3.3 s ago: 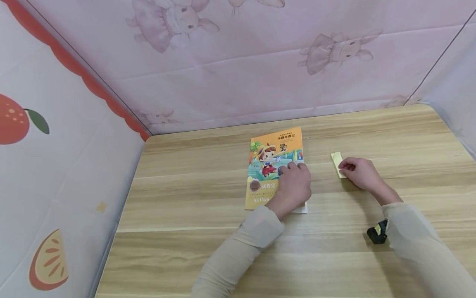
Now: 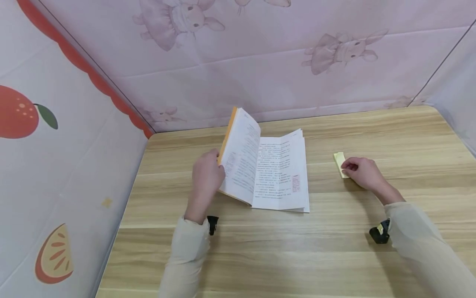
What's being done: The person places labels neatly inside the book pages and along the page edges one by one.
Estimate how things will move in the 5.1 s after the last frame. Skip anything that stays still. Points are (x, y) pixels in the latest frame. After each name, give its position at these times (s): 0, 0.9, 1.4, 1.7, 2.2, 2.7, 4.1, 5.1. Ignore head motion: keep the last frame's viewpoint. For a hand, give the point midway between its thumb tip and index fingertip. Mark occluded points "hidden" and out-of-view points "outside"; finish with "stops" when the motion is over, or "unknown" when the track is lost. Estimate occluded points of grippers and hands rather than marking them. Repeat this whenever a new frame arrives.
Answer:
left hand: (216, 160) (205, 170) (211, 175) (214, 178) (218, 176) (226, 172) stops

